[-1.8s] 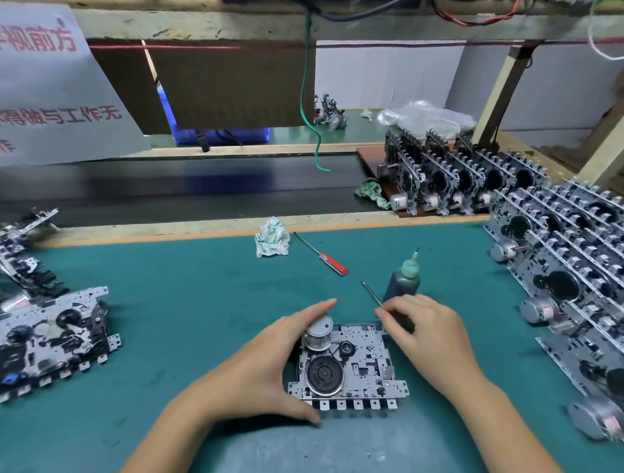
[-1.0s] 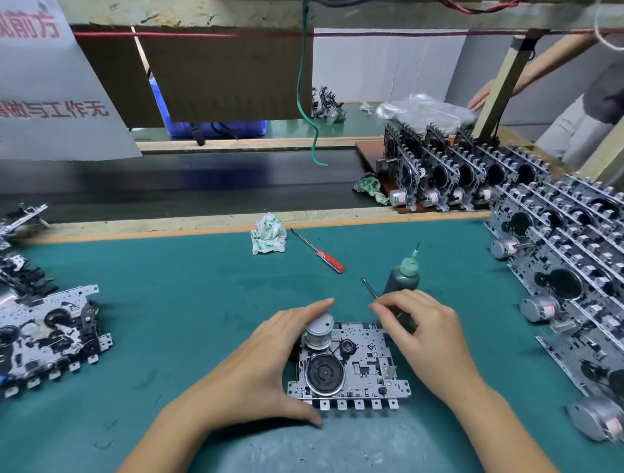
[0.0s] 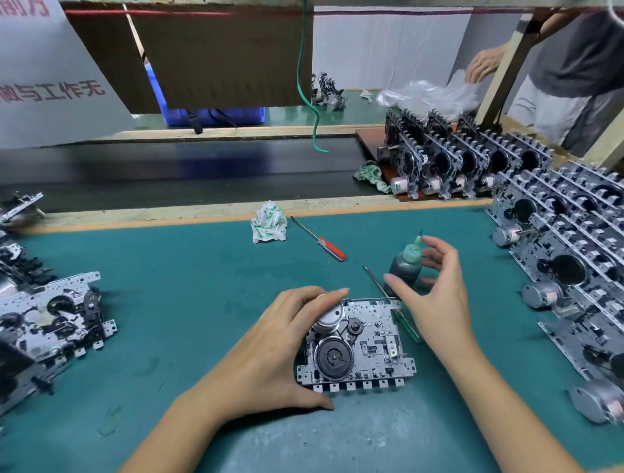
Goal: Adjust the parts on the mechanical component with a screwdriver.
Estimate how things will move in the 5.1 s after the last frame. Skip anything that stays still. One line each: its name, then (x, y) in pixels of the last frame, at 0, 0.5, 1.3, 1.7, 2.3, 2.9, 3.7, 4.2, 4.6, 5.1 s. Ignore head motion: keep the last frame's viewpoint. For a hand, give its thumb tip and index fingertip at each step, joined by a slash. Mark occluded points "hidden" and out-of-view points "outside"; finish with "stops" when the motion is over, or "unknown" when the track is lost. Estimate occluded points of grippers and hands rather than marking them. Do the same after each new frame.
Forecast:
metal cassette mechanism with motor: (357, 344) (347, 341) (333, 321) (304, 310) (302, 317) (303, 320) stops
green-handled screwdriver: (396, 308) (396, 308) (396, 308) (393, 303) (376, 310) (384, 333) hidden hidden (380, 350) (376, 351)
left hand: (339, 405)/(353, 287) (334, 397)/(336, 282) (264, 274)/(356, 310) (304, 298)/(334, 289) (265, 271)/(331, 292) (276, 280)/(328, 294) (277, 277)/(331, 297) stops
right hand: (385, 275)/(419, 239) (352, 408)/(340, 277) (353, 336)/(291, 331) (381, 291)/(390, 309) (371, 297)/(378, 295) (342, 296)/(355, 325) (331, 325)/(351, 359) (334, 322)/(355, 356) (332, 324)/(363, 359) (327, 323)/(371, 364)

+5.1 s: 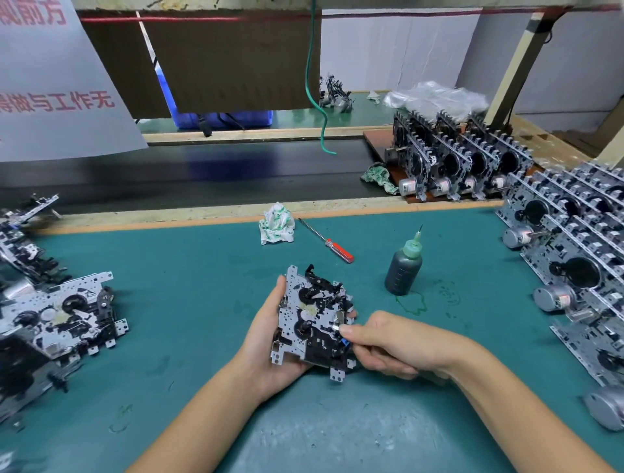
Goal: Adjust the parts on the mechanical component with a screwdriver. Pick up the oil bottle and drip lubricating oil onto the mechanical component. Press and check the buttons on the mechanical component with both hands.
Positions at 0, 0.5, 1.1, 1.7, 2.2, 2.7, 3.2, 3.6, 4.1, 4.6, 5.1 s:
metal cassette mechanism with motor: (315, 323) (311, 314) (313, 324) (315, 326) (316, 326) (314, 327) (314, 326) (313, 327) (314, 326) (324, 362) (339, 340)
green-handled screwdriver: (385, 353) (412, 325) (398, 321) stops
dark oil bottle with green nozzle: (404, 266) (404, 266) (404, 266) (403, 261) (419, 268) (407, 274) (407, 274) (412, 270) (401, 269) stops
left hand: (287, 278)/(340, 300) (259, 272)/(333, 295) (283, 282)/(337, 297) (287, 281)/(341, 302) (286, 283)/(342, 302) (287, 282)/(341, 303) (287, 281)/(340, 304) (287, 281)/(339, 302) (283, 276)/(341, 304) (330, 301)/(346, 326) (322, 368)/(269, 353)
right hand: (335, 324)/(379, 366) (375, 287)/(376, 309) (380, 283)/(421, 224) (403, 252)/(402, 249) (421, 245)/(406, 260) (400, 255)/(397, 276) (399, 257)/(398, 277) (402, 258)/(393, 265) (386, 275)/(404, 251) (381, 369)/(364, 333) (367, 377)/(400, 360)

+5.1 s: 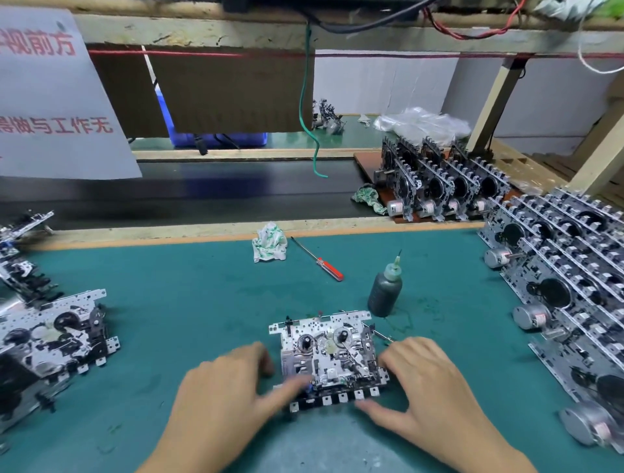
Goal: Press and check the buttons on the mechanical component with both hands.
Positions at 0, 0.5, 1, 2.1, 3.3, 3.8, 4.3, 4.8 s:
metal cassette mechanism with motor: (329, 359) (325, 358) (330, 362) (332, 363) (331, 365) (332, 366) (333, 371) (332, 365)
left hand: (311, 387)/(260, 372) (322, 402)/(263, 404) (320, 411)/(261, 411) (318, 423)/(269, 415) (311, 412)/(262, 412) (330, 428)/(266, 415) (332, 438)/(269, 425) (330, 409)/(262, 411)
right hand: (355, 396)/(387, 378) (343, 403)/(382, 386) (349, 399)/(387, 386) (350, 393)/(388, 388) (348, 410)/(389, 393) (352, 400)/(390, 392) (353, 406)/(392, 392) (346, 395)/(385, 391)

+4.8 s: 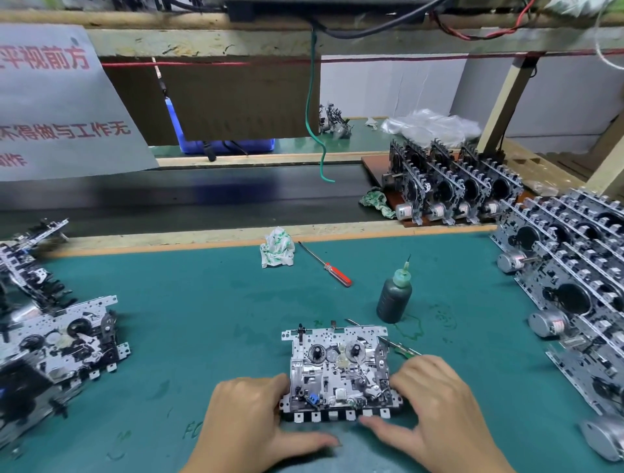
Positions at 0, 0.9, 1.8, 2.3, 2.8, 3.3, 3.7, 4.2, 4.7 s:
left hand: (338, 419)/(270, 419) (284, 350)/(282, 401) (349, 342)/(363, 332) (343, 339)/(361, 335) (343, 337)/(363, 327) (344, 338)/(365, 330) (344, 338)/(363, 329) (346, 339)/(364, 329) (328, 352)/(337, 332)
right hand: (355, 404)/(395, 400) (380, 343)/(394, 398) (342, 381)/(346, 349) (343, 373)/(351, 337) (370, 350)/(370, 344) (351, 378)/(353, 346) (348, 376)/(352, 345) (382, 348)/(378, 343) (367, 380)/(362, 340)

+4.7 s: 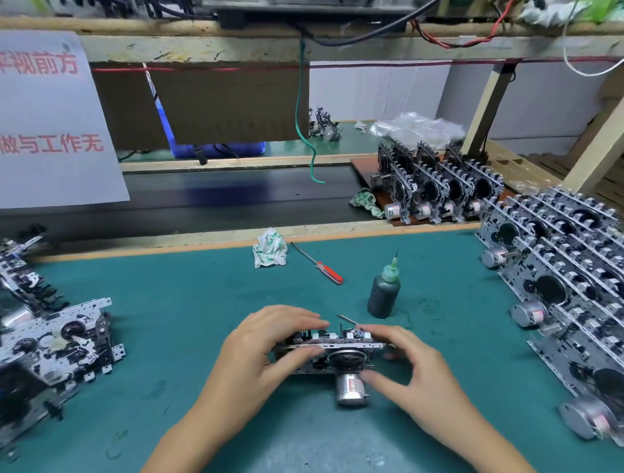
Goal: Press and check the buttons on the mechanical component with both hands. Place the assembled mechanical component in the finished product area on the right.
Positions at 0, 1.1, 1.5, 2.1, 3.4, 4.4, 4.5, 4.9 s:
metal cassette mechanism with motor: (333, 357) (336, 360) (335, 358) (336, 359) (324, 359) (449, 216) (457, 215) (469, 228)
left hand: (321, 344)/(329, 326) (339, 331)/(353, 329) (338, 330)/(353, 329) (340, 331)/(353, 327) (312, 337)/(312, 337) (455, 164)/(453, 160) (461, 170)/(465, 160) (448, 227)/(466, 185)
right hand: (359, 372)/(353, 333) (341, 368)/(343, 336) (361, 380)/(378, 369) (331, 367)/(336, 334) (327, 335)/(355, 336) (467, 177)/(497, 204) (472, 179)/(502, 205) (469, 196)/(492, 213)

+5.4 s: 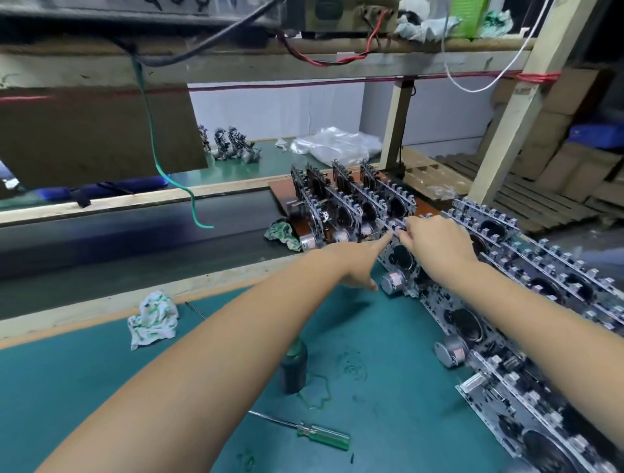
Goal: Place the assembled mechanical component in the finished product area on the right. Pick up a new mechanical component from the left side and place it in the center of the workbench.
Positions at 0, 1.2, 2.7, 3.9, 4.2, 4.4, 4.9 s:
metal cassette mechanism with motor: (403, 259) hidden (380, 305) stops
left hand: (377, 287)/(392, 225) outside outside outside/(184, 435) outside/(180, 436) outside/(177, 445) outside/(188, 449)
right hand: (397, 223)/(412, 233) outside (274, 472)/(253, 470) (273, 465)/(272, 464) (271, 466)/(272, 463) (273, 471)/(273, 462) outside/(194, 436)

